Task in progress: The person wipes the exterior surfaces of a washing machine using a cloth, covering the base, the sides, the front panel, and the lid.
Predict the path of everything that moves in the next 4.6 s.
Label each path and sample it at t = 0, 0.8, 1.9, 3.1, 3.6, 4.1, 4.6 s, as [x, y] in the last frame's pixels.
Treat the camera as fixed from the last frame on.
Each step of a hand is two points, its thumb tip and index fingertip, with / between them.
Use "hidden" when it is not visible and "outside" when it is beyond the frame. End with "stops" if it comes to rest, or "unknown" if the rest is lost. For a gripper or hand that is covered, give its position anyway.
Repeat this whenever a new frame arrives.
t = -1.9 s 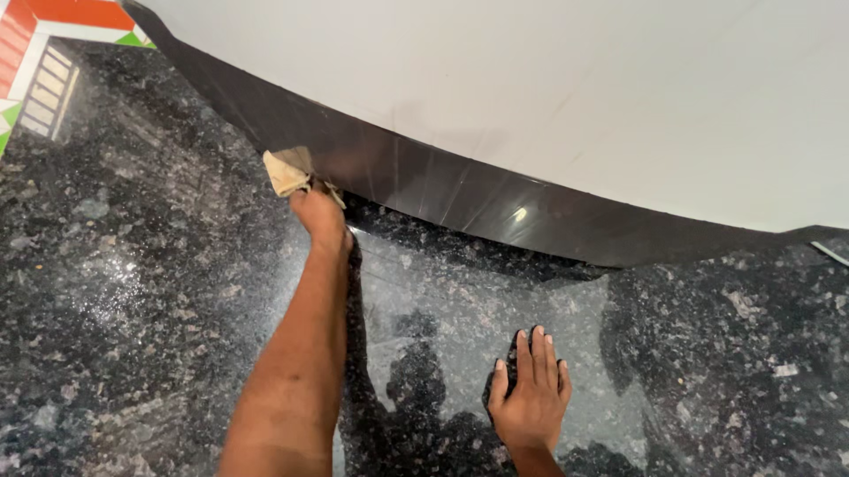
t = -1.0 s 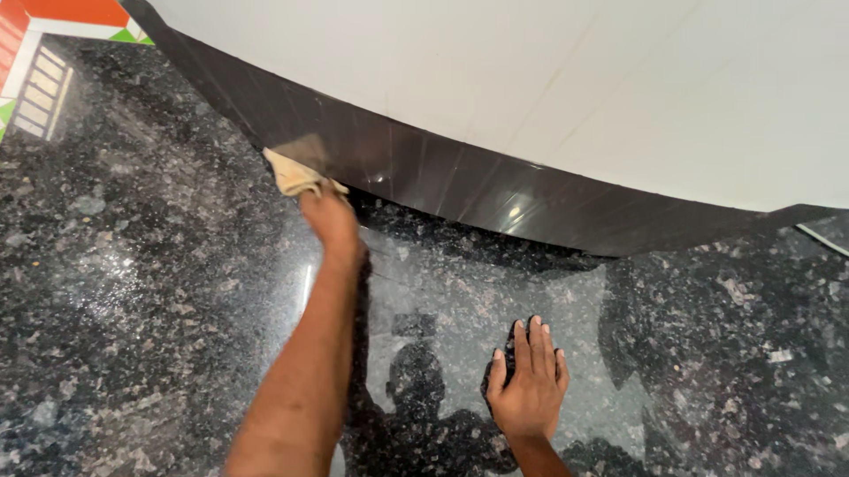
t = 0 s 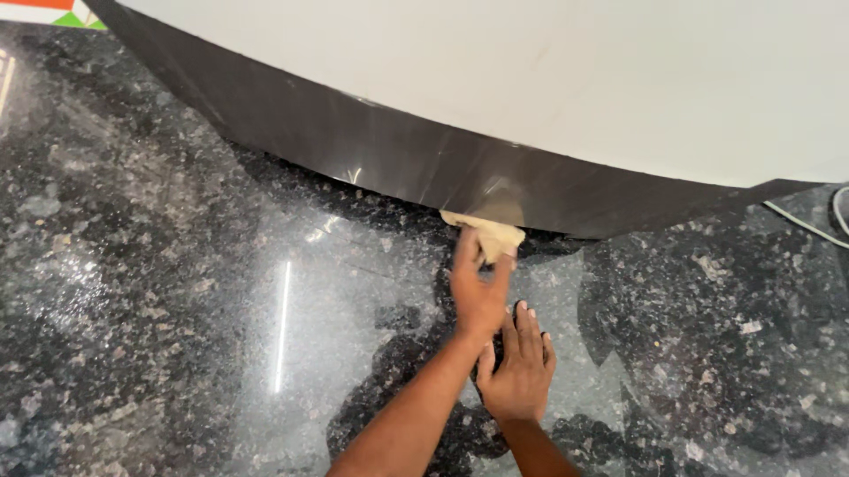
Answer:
beige cleaning cloth: [490, 235] [465, 275] [503, 272] [489, 278] [484, 278] [479, 282] [475, 285]
left hand: [502, 248]/[482, 223] [433, 312]/[425, 276] [427, 306]/[423, 269] [421, 303]/[411, 264] [414, 307]/[405, 266] [414, 311]/[414, 293] [417, 303]/[412, 289]
right hand: [488, 345]/[508, 313] [494, 340]/[512, 309] [500, 288]/[508, 279] [475, 312]/[479, 296] [445, 306]/[444, 295] [432, 310]/[437, 275] [518, 292]/[550, 286]

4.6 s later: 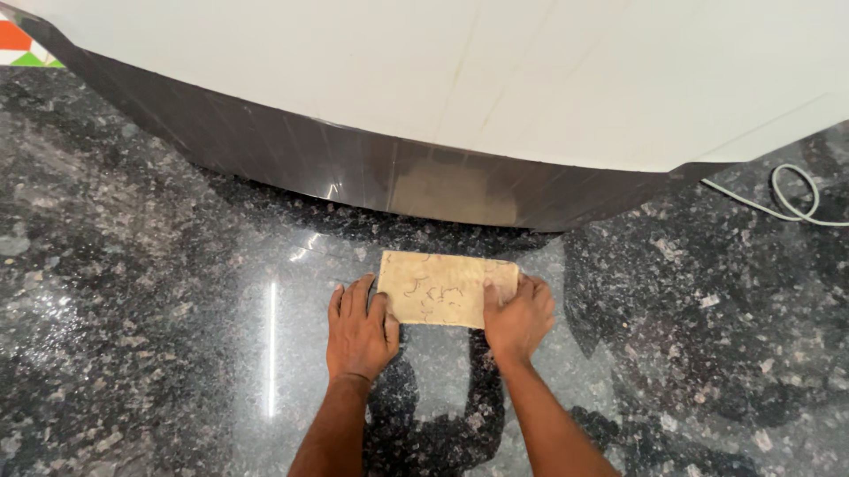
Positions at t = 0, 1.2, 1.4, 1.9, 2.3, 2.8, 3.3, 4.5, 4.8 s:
beige cleaning cloth: [446, 289] [509, 296] [516, 311] [518, 312] [524, 311] [585, 297] [590, 232] [713, 208] [674, 204]
left hand: [388, 312]/[383, 298] [391, 314]/[385, 293] [393, 313]/[386, 292] [394, 313]/[388, 290] [464, 316]/[467, 296] [505, 308]/[506, 273] [500, 314]/[503, 282] stops
right hand: [490, 291]/[520, 282] [490, 311]/[525, 278] [494, 322]/[531, 293] [495, 317]/[527, 292] [490, 326]/[532, 293] [575, 309]/[579, 296] [593, 246]/[573, 231] [672, 221]/[702, 204] [664, 217]/[648, 200]

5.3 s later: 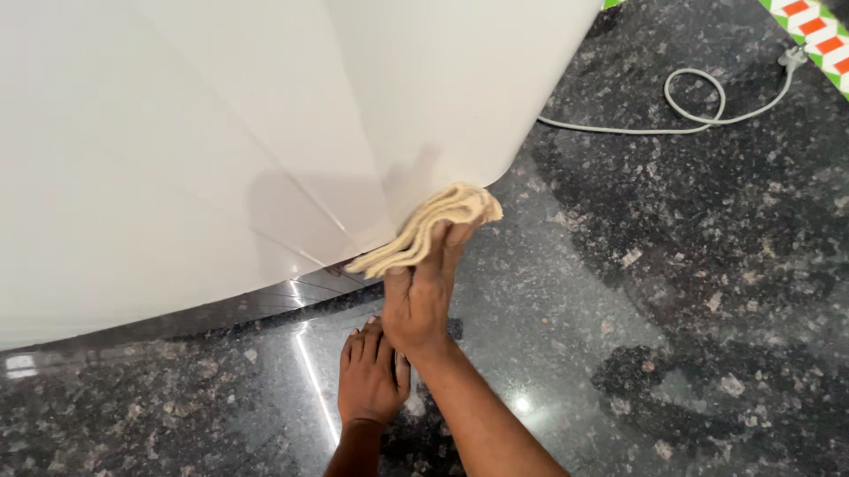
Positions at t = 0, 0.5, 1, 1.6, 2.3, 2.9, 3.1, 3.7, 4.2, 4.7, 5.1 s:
beige cleaning cloth: [427, 225] [438, 260] [377, 285] [410, 328] [410, 328] [398, 303] [405, 271] [286, 311] [190, 344] [249, 317] [423, 261]
left hand: [402, 355]/[390, 324] [402, 351]/[393, 319] [403, 356]/[392, 326] [398, 361]/[378, 327] [387, 354]/[377, 328] [394, 300]/[388, 292] [383, 271]/[394, 262] [277, 311]/[272, 292] [209, 337]/[202, 325] [273, 309]/[260, 293] [427, 272]/[427, 248]
right hand: [397, 258]/[450, 214] [418, 275]/[444, 246] [368, 285]/[369, 270] [470, 322]/[464, 300] [456, 351]/[459, 319] [446, 347]/[450, 318] stops

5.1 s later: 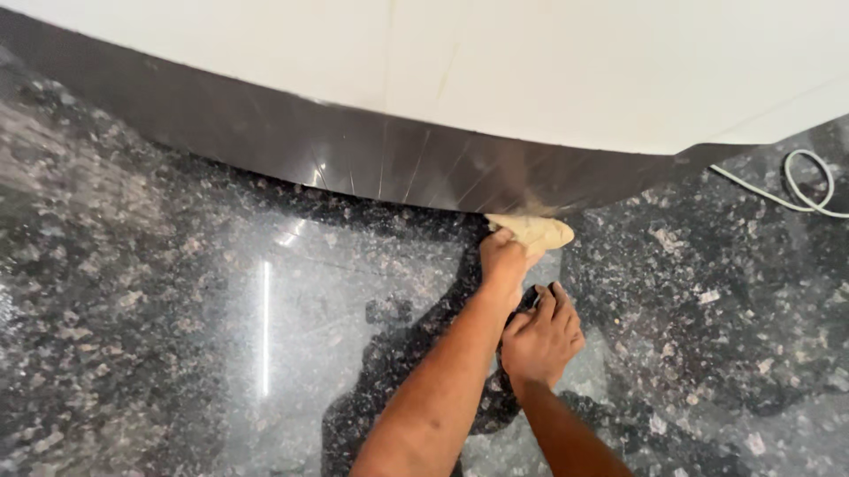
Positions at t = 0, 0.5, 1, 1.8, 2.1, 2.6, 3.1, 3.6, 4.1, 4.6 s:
beige cleaning cloth: [532, 233] [377, 207] [211, 159] [205, 147] [257, 182] [401, 223] [363, 246] [363, 246] [350, 265] [417, 124]
left hand: [527, 246]/[537, 224] [363, 208]/[369, 188] [208, 159]/[207, 138] [223, 143]/[211, 117] [262, 173]/[272, 159] [402, 239]/[389, 198] [300, 292]/[289, 262] [302, 314]/[297, 283] stops
right hand: [529, 314]/[540, 290] [531, 312]/[546, 289] [540, 309]/[550, 287] [538, 308]/[548, 287] [534, 309]/[545, 288] [534, 312]/[547, 290] [535, 308]/[546, 287] [477, 314]/[477, 295] [355, 288]/[338, 269] [344, 189]/[339, 131]

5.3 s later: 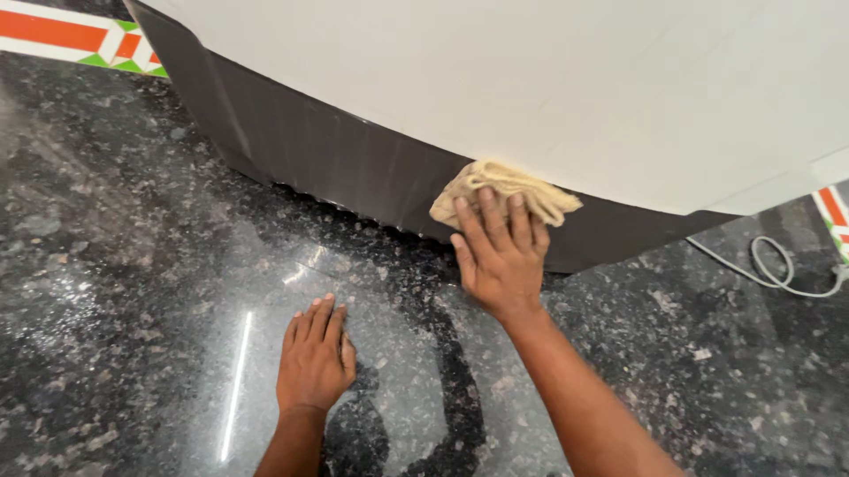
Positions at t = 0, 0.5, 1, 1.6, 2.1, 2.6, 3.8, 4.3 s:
beige cleaning cloth: [505, 193] [395, 159] [323, 185] [231, 78] outside [227, 144] [453, 248] [464, 280]
left hand: [342, 336]/[339, 306] [341, 338]/[335, 307] [341, 338]/[330, 309] [338, 337]/[327, 306] [341, 335]/[328, 305] [340, 335]/[329, 304] [351, 324]/[342, 298] [357, 323]/[345, 298]
right hand: [456, 234]/[460, 199] [376, 217]/[360, 175] [329, 234]/[303, 201] [228, 143]/[197, 91] [146, 81]/[114, 15] [242, 188]/[215, 152] [469, 284]/[459, 250] [530, 339]/[550, 320]

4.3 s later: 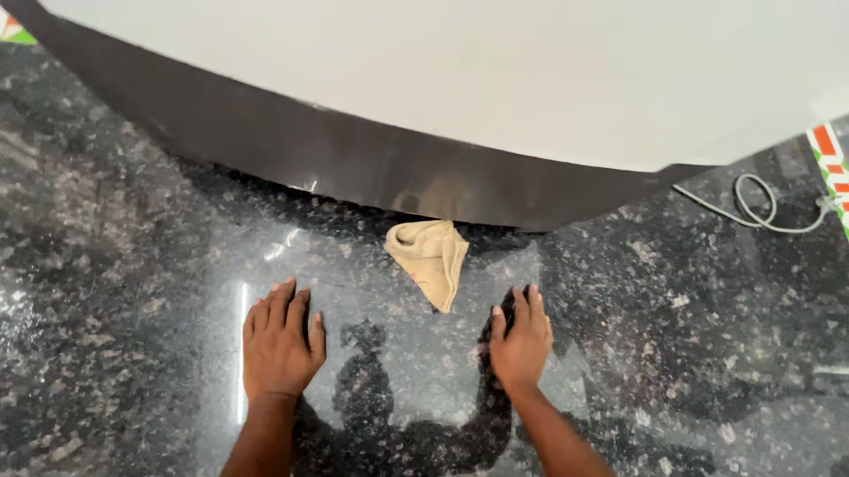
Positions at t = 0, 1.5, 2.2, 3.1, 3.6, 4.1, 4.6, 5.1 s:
beige cleaning cloth: [430, 258] [448, 280] [445, 208] [528, 201] [515, 248] [491, 271] [495, 269] [582, 230]
left hand: [316, 315]/[303, 291] [431, 281]/[414, 285] [481, 241]/[474, 201] [523, 239]/[565, 216] [522, 280]/[517, 264] [468, 328]/[473, 303] [472, 328]/[478, 303] [471, 330]/[470, 304]
right hand: [501, 311]/[521, 291] [497, 318]/[518, 297] [495, 318]/[516, 296] [495, 316]/[516, 296] [495, 320]/[516, 300] [496, 324]/[516, 302] [493, 277]/[500, 278] [603, 217]/[568, 216]

